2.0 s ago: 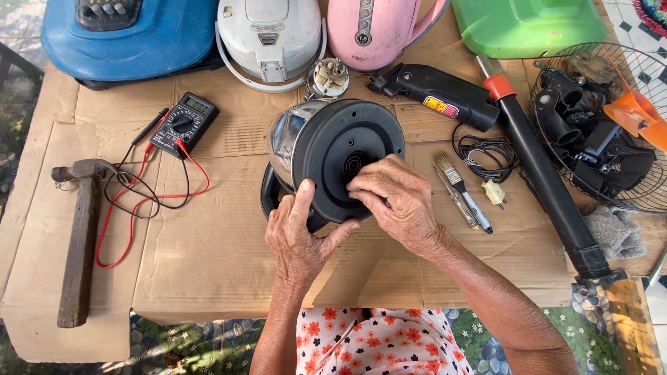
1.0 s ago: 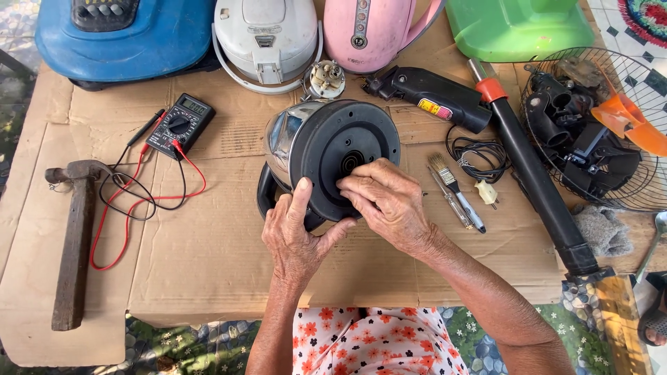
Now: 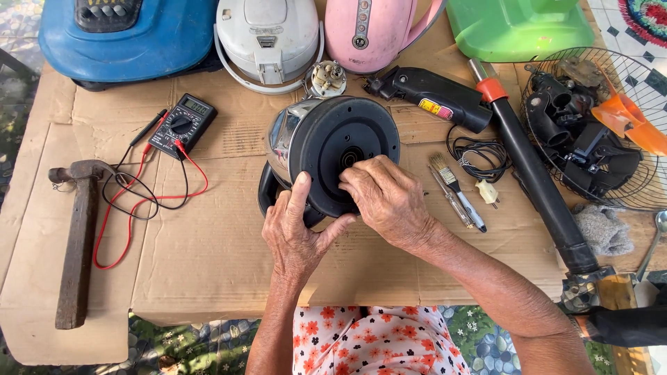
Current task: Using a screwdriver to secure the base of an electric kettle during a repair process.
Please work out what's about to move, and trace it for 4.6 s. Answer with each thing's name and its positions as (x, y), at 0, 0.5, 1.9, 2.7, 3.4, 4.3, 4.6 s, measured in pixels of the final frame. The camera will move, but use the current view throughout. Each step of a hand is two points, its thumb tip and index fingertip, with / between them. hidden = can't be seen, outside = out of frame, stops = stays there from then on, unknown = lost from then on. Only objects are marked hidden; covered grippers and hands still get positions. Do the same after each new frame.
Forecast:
steel electric kettle with black base: (331, 155) (331, 155) (332, 155) (331, 152) (325, 143) stops
left hand: (351, 216)/(304, 174) (351, 216)/(303, 173) (350, 216)/(301, 172) (348, 215)/(298, 169) (341, 206)/(280, 156) stops
right hand: (341, 177)/(343, 170) (337, 180)/(351, 176) (342, 186)/(335, 177) (339, 177)/(338, 172) (348, 166)/(333, 156) (336, 166)/(328, 165) (327, 163)/(344, 173)

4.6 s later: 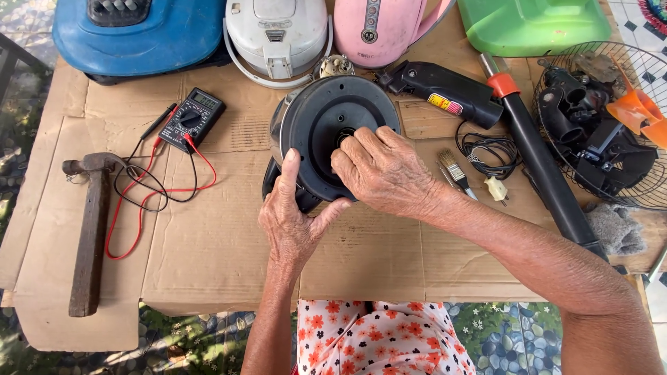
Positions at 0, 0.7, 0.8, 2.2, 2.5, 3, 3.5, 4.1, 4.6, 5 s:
steel electric kettle with black base: (333, 139) (334, 141) (334, 139) (342, 148) stops
clear-handled tester screwdriver: (448, 179) hidden hidden (463, 194) (464, 180) (418, 195) (412, 196) (409, 189) (397, 197) (388, 188)
left hand: (347, 203)/(290, 154) (348, 206)/(292, 155) (348, 205)/(291, 156) (356, 212)/(306, 166) (357, 211)/(306, 165) (357, 211)/(309, 165) (358, 212)/(311, 166) stops
right hand: (336, 156)/(352, 166) (336, 165)/(355, 168) (334, 163)/(356, 169) (468, 208)/(476, 205) (480, 196)/(485, 188) (431, 206)/(432, 194) (429, 201)/(428, 191) (430, 190)/(430, 185) (415, 209)/(413, 195) (407, 195)/(410, 187)

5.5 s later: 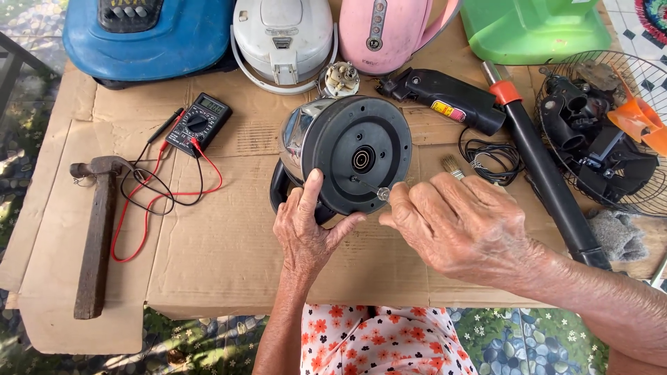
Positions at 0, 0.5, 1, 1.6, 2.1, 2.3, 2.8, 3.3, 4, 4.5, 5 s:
steel electric kettle with black base: (345, 155) (342, 154) (343, 154) (343, 153) (343, 154) (342, 154) (344, 153) (343, 154) (344, 153) (342, 150) (330, 131)
clear-handled tester screwdriver: (386, 194) (394, 184) (399, 187) (399, 181) (393, 185) (389, 187) (404, 182) (401, 184) (395, 183) (391, 180) (367, 151)
small metal screw: (353, 179) (349, 178) (353, 178) (352, 178) (353, 178) (352, 177) (352, 178) (351, 178) (353, 178) (349, 173) (322, 148)
left hand: (363, 216)/(315, 175) (362, 215)/(313, 174) (363, 215)/(317, 174) (363, 214)/(315, 173) (363, 215)/(316, 174) (363, 214)/(315, 173) (363, 214)/(314, 173) (363, 216)/(314, 175) (363, 213)/(313, 172) (359, 211)/(309, 167) (331, 192)/(272, 143)
right hand: (377, 217)/(404, 193) (381, 197)/(432, 185) (391, 196)/(437, 191) (388, 202)/(423, 171) (387, 196)/(418, 179) (424, 183)/(408, 183) (436, 182)/(428, 170) (411, 197)/(420, 165) (409, 175)/(422, 179) (420, 173)/(409, 180) (410, 137)/(389, 143)

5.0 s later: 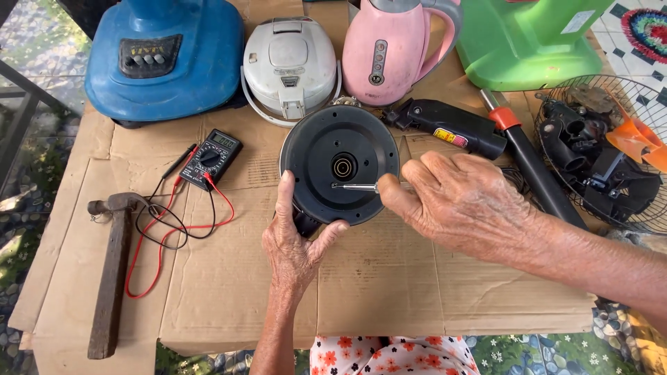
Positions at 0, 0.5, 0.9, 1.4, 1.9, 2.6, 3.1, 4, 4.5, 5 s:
steel electric kettle with black base: (339, 166) (342, 169) (345, 172) (340, 168) (341, 170) (347, 172) (344, 173) (347, 179) (348, 179) (354, 181)
clear-handled tester screwdriver: (377, 187) (370, 188) (357, 191) (352, 183) (347, 188) (380, 191) (383, 185) (383, 199) (386, 200) (382, 204)
small metal screw: (335, 185) (338, 187) (342, 189) (335, 184) (336, 188) (348, 191) (347, 191) (348, 198) (351, 198) (364, 199)
left hand: (342, 224)/(285, 179) (347, 228)/(290, 180) (348, 232)/(293, 179) (343, 227)/(288, 174) (345, 231)/(288, 178) (361, 233)/(307, 183) (359, 233)/(303, 186) (365, 239)/(310, 190) (367, 240)/(315, 190) (377, 242)/(330, 190)
right hand: (417, 173)/(398, 180) (388, 179)/(401, 184) (367, 193)/(383, 191) (389, 165)/(378, 175) (372, 171)/(373, 172) (416, 178)/(416, 189) (395, 174)/(418, 184) (394, 192)/(417, 201) (388, 201)/(415, 198) (419, 209)/(416, 230)

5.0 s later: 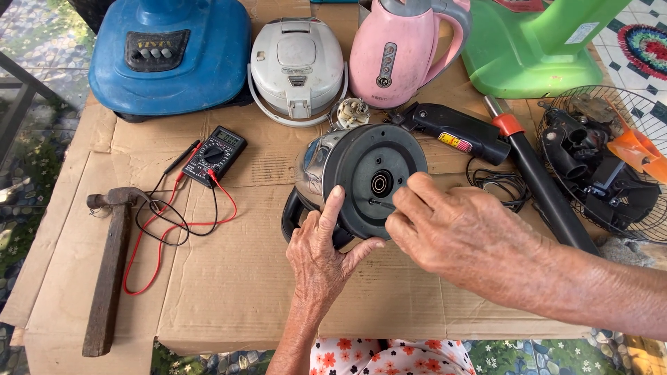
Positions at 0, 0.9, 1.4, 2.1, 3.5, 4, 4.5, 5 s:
clear-handled tester screwdriver: (391, 205) (393, 198) (392, 204) (395, 203) (412, 208) (399, 202) (414, 206) (398, 207)
left hand: (382, 244)/(336, 191) (375, 240)/(322, 192) (377, 241)/(326, 192) (382, 243)/(335, 196) (386, 246)/(339, 201) (380, 242)/(330, 195) (382, 247)/(337, 199) (377, 244)/(329, 196)
right hand: (428, 211)/(424, 232) (414, 188)/(412, 193) (445, 195)/(426, 212) (457, 199)/(426, 204) (424, 212)/(439, 221) (417, 208)/(423, 208) (426, 204)/(427, 220) (411, 231)/(419, 221)

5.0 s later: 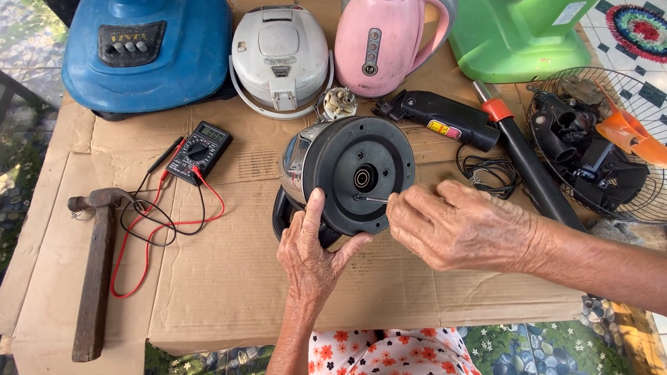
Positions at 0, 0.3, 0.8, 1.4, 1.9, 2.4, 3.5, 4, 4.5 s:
steel electric kettle with black base: (347, 175) (346, 174) (349, 181) (336, 184) (335, 204) (335, 208) (338, 214) (334, 211) (333, 213)
clear-handled tester screwdriver: (387, 201) (399, 199) (432, 137) (390, 129) (402, 167) (401, 181) (400, 193) (394, 197) (395, 196)
small metal screw: (355, 197) (354, 195) (356, 204) (341, 208) (338, 238) (333, 244) (334, 251) stops
left hand: (368, 238)/(316, 192) (366, 238)/(312, 190) (366, 244)/(316, 194) (351, 248)/(295, 211) (339, 276)/(291, 247) (334, 281)/(274, 242) (332, 294)/(267, 235) (340, 281)/(269, 240) (312, 251)/(273, 237)
right hand: (400, 225)/(409, 214) (407, 197)/(410, 209) (424, 157)/(419, 148) (377, 153)/(381, 138) (376, 187)/(388, 165) (371, 198)/(389, 172) (378, 202)/(398, 181) (374, 200)/(388, 176) (369, 202)/(384, 179)

